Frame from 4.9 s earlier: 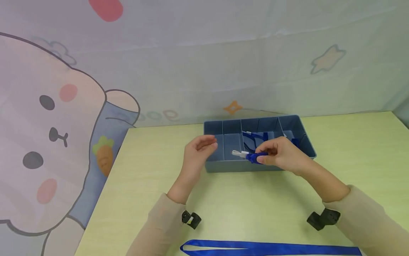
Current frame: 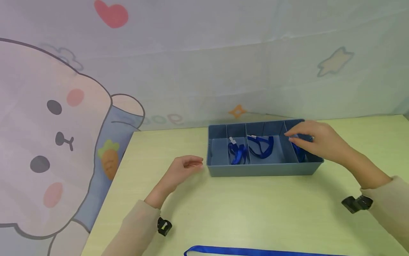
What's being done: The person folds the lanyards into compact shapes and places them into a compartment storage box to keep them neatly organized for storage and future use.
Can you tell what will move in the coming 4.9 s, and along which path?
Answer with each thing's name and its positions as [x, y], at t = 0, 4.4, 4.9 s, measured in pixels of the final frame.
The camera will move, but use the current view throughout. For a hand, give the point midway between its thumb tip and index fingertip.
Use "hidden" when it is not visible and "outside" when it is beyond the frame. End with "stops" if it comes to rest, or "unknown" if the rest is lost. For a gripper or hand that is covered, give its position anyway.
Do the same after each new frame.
blue lanyard with white clip: [275, 252] [285, 196] [288, 190]
left hand: [202, 161] [193, 197] [196, 189]

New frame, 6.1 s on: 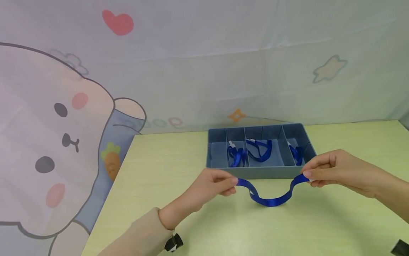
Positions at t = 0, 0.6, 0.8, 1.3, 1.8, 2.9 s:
blue lanyard with white clip: [271, 202] [265, 196] [265, 195] [258, 186] [259, 191] hidden
left hand: [234, 180] [253, 182] [256, 180] [256, 180] [253, 175] unknown
right hand: [297, 171] [264, 176] [258, 176] [254, 173] [252, 170] unknown

